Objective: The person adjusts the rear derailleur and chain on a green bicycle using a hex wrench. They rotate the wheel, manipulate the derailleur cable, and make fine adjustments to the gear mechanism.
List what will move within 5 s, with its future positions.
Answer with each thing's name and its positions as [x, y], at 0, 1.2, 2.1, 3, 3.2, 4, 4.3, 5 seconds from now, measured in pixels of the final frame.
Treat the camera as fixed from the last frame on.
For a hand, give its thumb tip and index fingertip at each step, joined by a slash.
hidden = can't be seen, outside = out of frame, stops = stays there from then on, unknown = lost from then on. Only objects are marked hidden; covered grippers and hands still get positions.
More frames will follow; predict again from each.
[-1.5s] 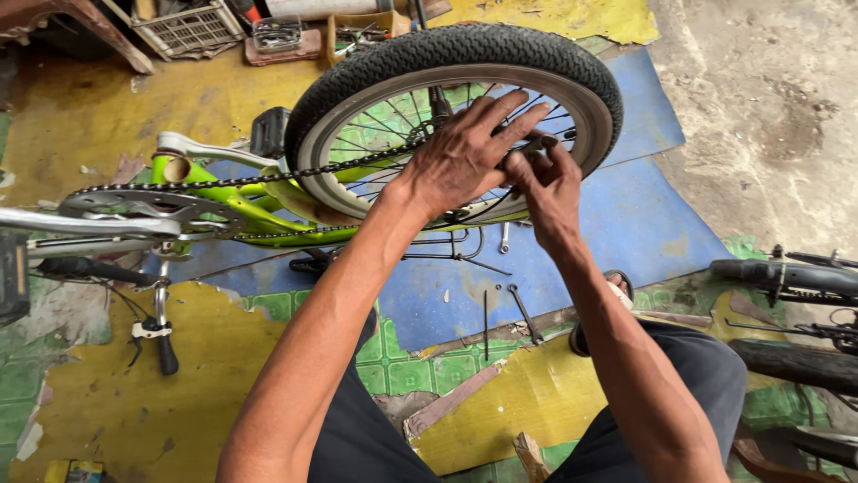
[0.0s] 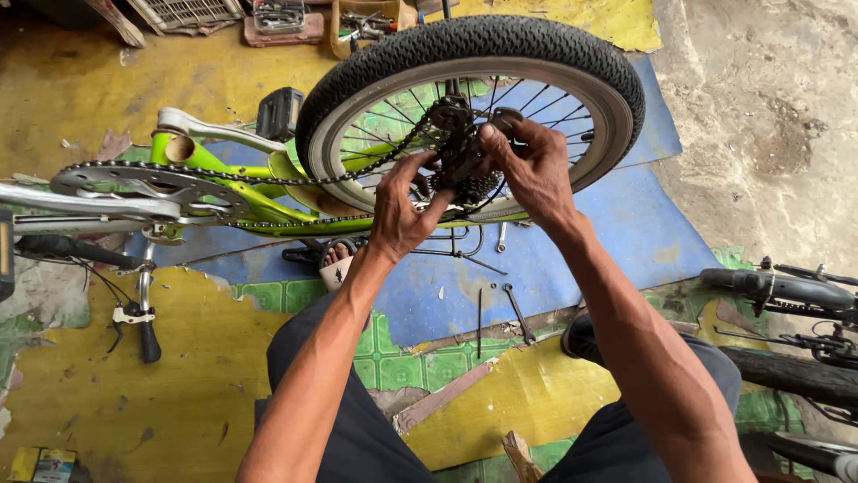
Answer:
rear derailleur: [463, 150] [460, 144] [456, 148] [402, 187] [398, 189] [381, 209] [418, 176] [424, 158]
left hand: [446, 187]/[435, 154] [461, 186]/[443, 166] [459, 186]/[448, 173] [425, 204]/[408, 183] [426, 207]/[408, 183] [413, 221]/[400, 208] [435, 199]/[423, 182] [448, 190]/[434, 170]
right hand: [483, 133]/[480, 147] [480, 226]/[487, 213] [494, 217]/[502, 205] [509, 290]/[512, 288] [502, 282]/[504, 272] [502, 275]/[506, 268] [504, 259]/[503, 255] [471, 301]/[469, 309]

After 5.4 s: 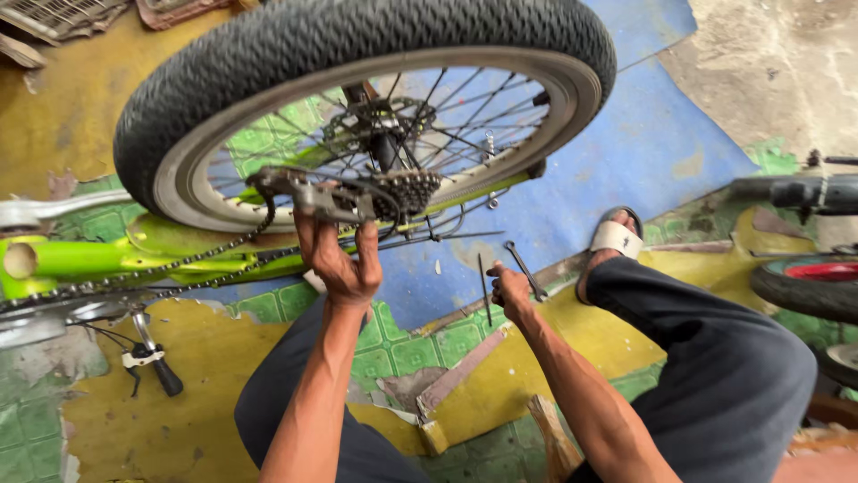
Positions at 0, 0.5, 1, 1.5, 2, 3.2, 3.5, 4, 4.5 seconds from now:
rear derailleur: [328, 200] [333, 208] [334, 195] [340, 182] [338, 179] [325, 192] [327, 190] [334, 183] [335, 178]
left hand: [369, 223]/[343, 192] [371, 225]/[349, 200] [372, 216]/[346, 193] [375, 215]/[350, 190] [377, 214]/[356, 192] [367, 231]/[322, 197] [342, 225]/[308, 194] [395, 242]/[324, 196] [395, 253]/[332, 208]
right hand: [487, 249]/[477, 262] [480, 205]/[479, 221] [493, 220]/[483, 214] [422, 242]/[423, 233] [424, 236]/[423, 235] [416, 235]/[440, 219] [413, 230]/[429, 207] stops

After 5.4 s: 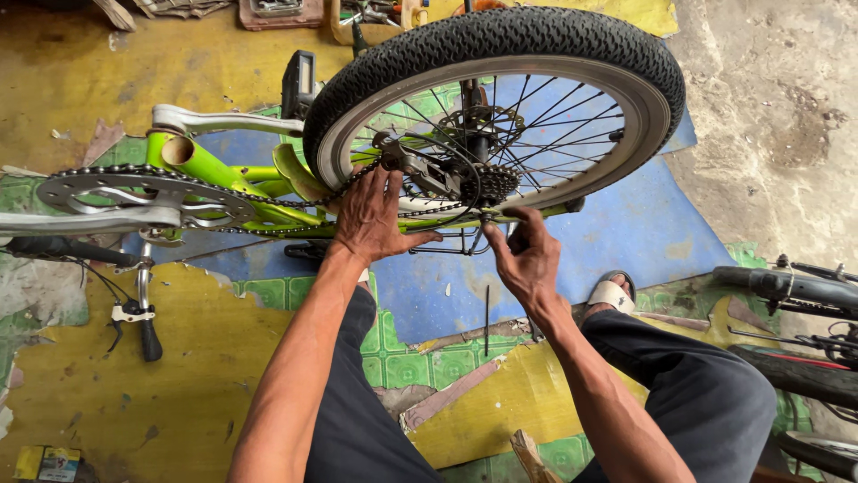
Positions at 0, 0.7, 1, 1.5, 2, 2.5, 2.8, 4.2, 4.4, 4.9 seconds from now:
small axle nut: hidden [507, 257] [506, 259] [494, 250] [489, 237] hidden hidden hidden hidden hidden
rear derailleur: [424, 169] [424, 169] [423, 168] [423, 167] [427, 171] [427, 174] [429, 177] [425, 188] stops
left hand: [436, 243]/[395, 171] [443, 255]/[401, 173] [466, 243]/[421, 182] [456, 233]/[424, 193] [453, 224]/[441, 181] [445, 219]/[423, 203] [444, 215]/[424, 207] [444, 213]/[429, 161] [448, 213]/[434, 174] [451, 216]/[431, 171]
right hand: [494, 227]/[511, 216] [507, 259]/[502, 262] [505, 260]/[501, 265] [490, 254]/[497, 247] [490, 240]/[496, 232] [545, 199]/[549, 194] [558, 165]/[559, 165] [575, 171]/[578, 162] [574, 185]/[585, 176] [521, 228]/[528, 218]

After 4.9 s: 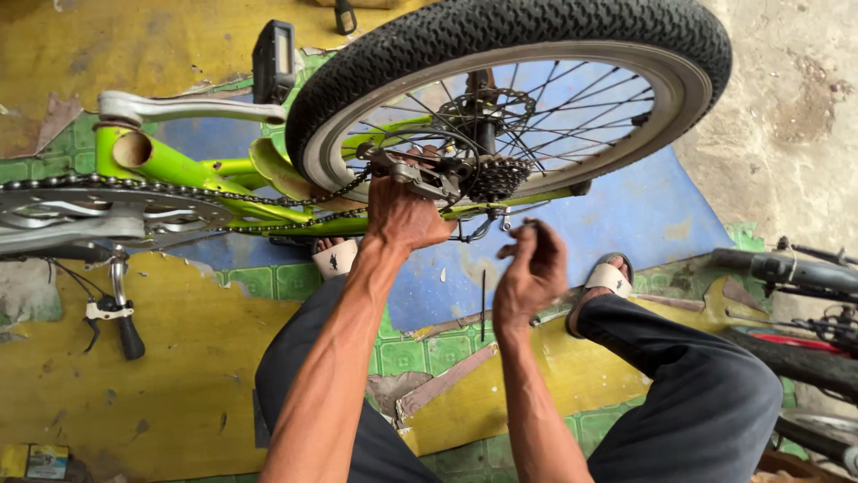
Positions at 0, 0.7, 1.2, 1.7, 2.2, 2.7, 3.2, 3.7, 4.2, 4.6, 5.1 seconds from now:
dark metal spanner: hidden [518, 311] [518, 311] [518, 311] [518, 311] [518, 311] [558, 243] [549, 241] [541, 253] [629, 412] [501, 351]
rear derailleur: [421, 177] [426, 174] [428, 174] [429, 172] [428, 172] [419, 178] [391, 203] [388, 214] [409, 186] [422, 168] [432, 163]
left hand: [451, 210]/[430, 161] [456, 204]/[433, 182] [457, 203]/[433, 154] [457, 206]/[436, 159] [448, 208]/[435, 172] [446, 216]/[422, 175] [448, 220]/[426, 169] [452, 221]/[433, 221] [448, 218]/[427, 155] [437, 208]/[422, 196] [438, 198]/[429, 198]
right hand: [531, 228]/[538, 217] [493, 224]/[508, 216] [492, 222]/[502, 221] [499, 216]/[502, 230] [519, 225]/[500, 227] [532, 265]/[531, 271] [519, 280]/[529, 277] [522, 283]/[527, 277] [505, 271]/[504, 265] [557, 242]/[558, 237] [557, 233]/[549, 220]

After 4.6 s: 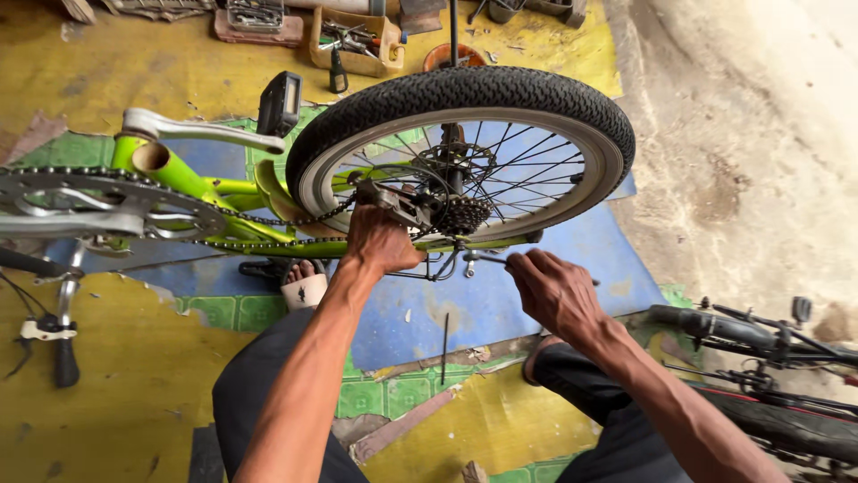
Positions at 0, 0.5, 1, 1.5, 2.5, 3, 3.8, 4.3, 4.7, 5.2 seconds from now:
dark metal spanner: [526, 266] [509, 261] [508, 254] [458, 263] [517, 261] [477, 264] [474, 296] [494, 307] [497, 324] [497, 324]
long thin hex wrench: [445, 349] [445, 349] [445, 349] [445, 349] [445, 349] [445, 349] [445, 349] [445, 349] [444, 330] [477, 308]
rear derailleur: [398, 207] [406, 202] [408, 201] [405, 203] [402, 204] [402, 209] [387, 224] [369, 227] [351, 248] [388, 213]
left hand: [409, 242]/[396, 231] [411, 233]/[402, 233] [411, 238]/[404, 233] [412, 242]/[405, 207] [408, 241]/[406, 201] [422, 236]/[410, 180] [419, 250]/[403, 191] [410, 271]/[395, 262] [395, 281]/[376, 272] [427, 255]/[415, 201]
right hand: [511, 270]/[512, 266] [511, 265]/[505, 253] [511, 263]/[499, 244] [464, 256]/[458, 261] [501, 261]/[504, 261] [480, 267]/[480, 265] [474, 286]/[472, 291] [481, 302]/[491, 297] [448, 320]/[456, 321] [484, 299]/[483, 300]

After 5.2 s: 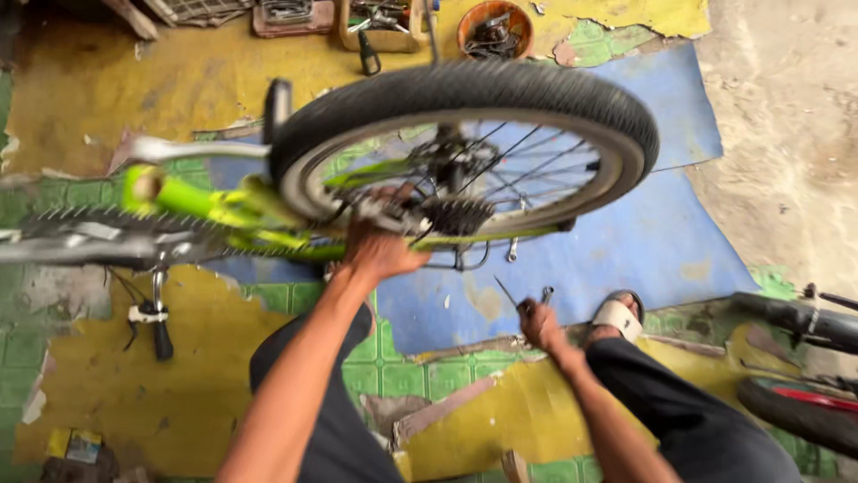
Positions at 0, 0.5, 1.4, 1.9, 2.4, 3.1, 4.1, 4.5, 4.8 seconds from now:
long thin hex wrench: [511, 298] [526, 298] [366, 260] [361, 257] [360, 277] [377, 264] [391, 193] [401, 191] [402, 195]
rear derailleur: [389, 215] [405, 194] [383, 211] [383, 211] [370, 200] [395, 192] [438, 202] [447, 213] [446, 214]
left hand: [437, 254]/[423, 197] [439, 250]/[414, 197] [360, 290]/[357, 269] [348, 287]/[353, 275] [362, 311]/[363, 296] [348, 275]/[362, 283] [413, 198]/[416, 184] [429, 200]/[415, 178] [447, 208]/[415, 176]
right hand: [510, 293]/[510, 294] [526, 321]/[509, 321] [364, 279]/[381, 275] [363, 283]/[366, 268] [375, 213]/[351, 198] [406, 190]/[381, 186] [464, 224]/[478, 198] [504, 231]/[497, 186] [514, 209]/[504, 197]

